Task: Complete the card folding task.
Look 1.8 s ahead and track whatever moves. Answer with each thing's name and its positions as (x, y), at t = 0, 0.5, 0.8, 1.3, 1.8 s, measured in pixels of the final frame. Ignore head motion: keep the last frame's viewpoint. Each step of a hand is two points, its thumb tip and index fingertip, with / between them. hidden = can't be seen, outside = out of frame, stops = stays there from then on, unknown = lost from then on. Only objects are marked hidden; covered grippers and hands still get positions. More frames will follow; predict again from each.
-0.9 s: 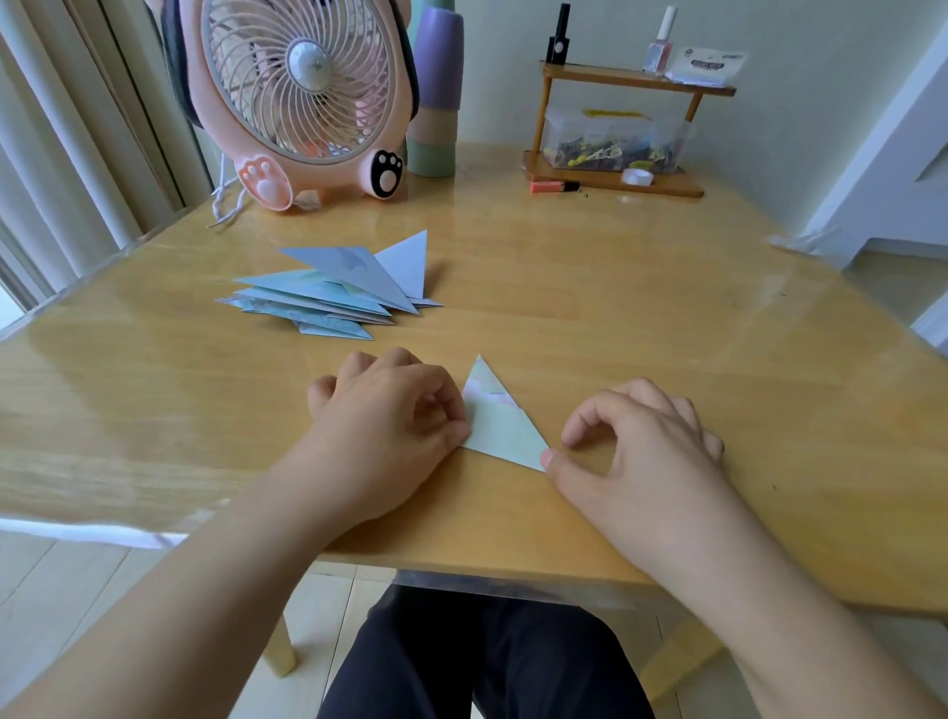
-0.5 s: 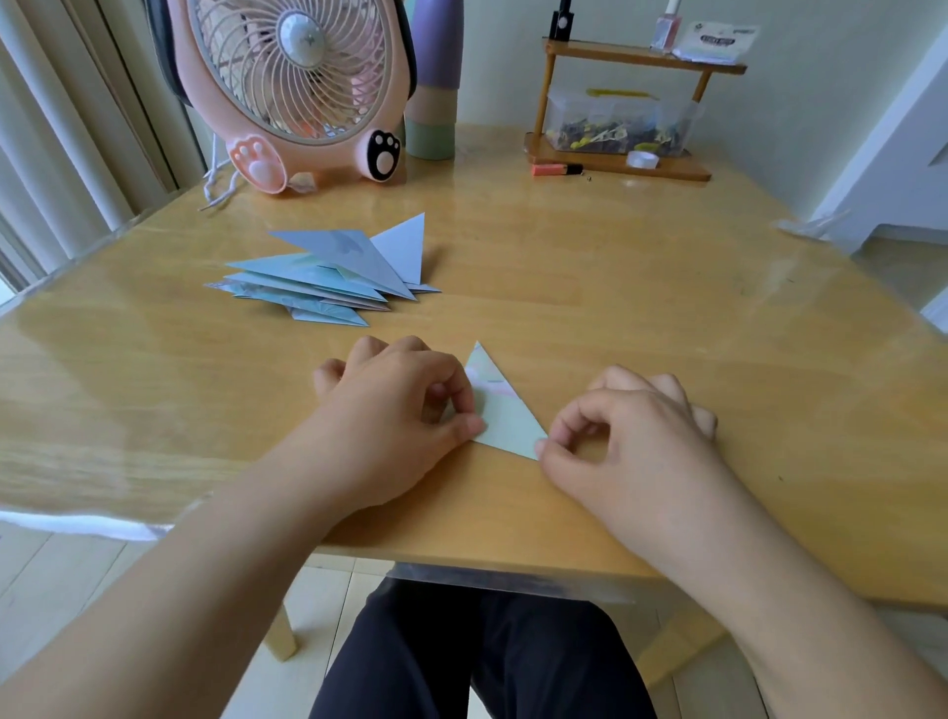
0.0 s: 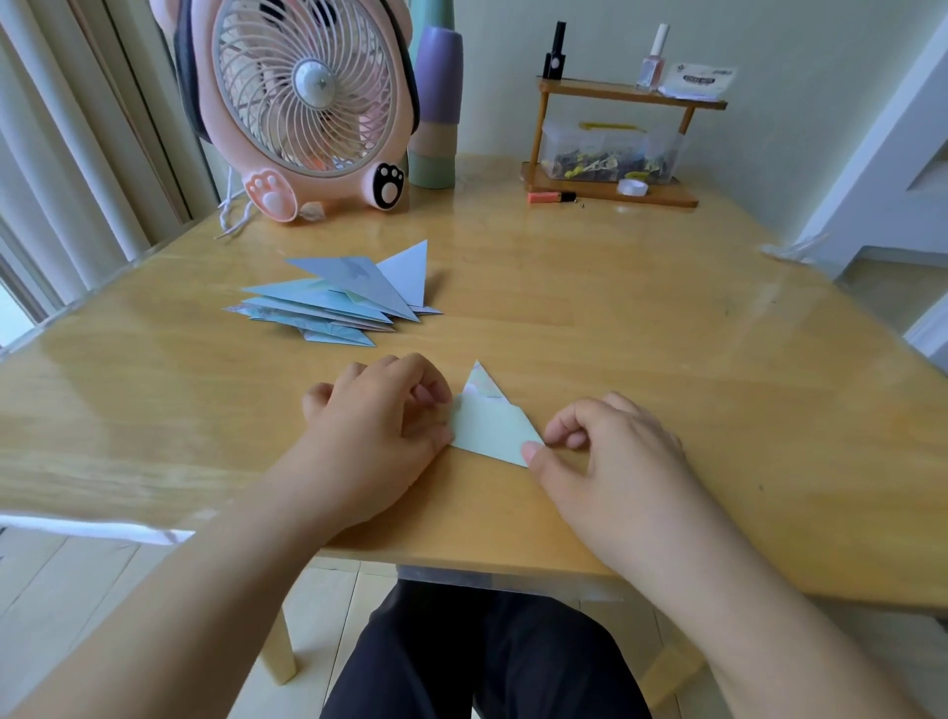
pale green folded paper triangle: (487, 422) (463, 396) (479, 434) stops
left hand: (452, 408)/(449, 396) (425, 406)/(437, 347) (437, 407)/(455, 417) (431, 433)/(444, 452) (417, 430)/(433, 438)
right hand: (523, 431)/(538, 431) (529, 436)/(516, 408) (581, 447)/(515, 447) (556, 443)/(554, 453) (537, 408)/(553, 428)

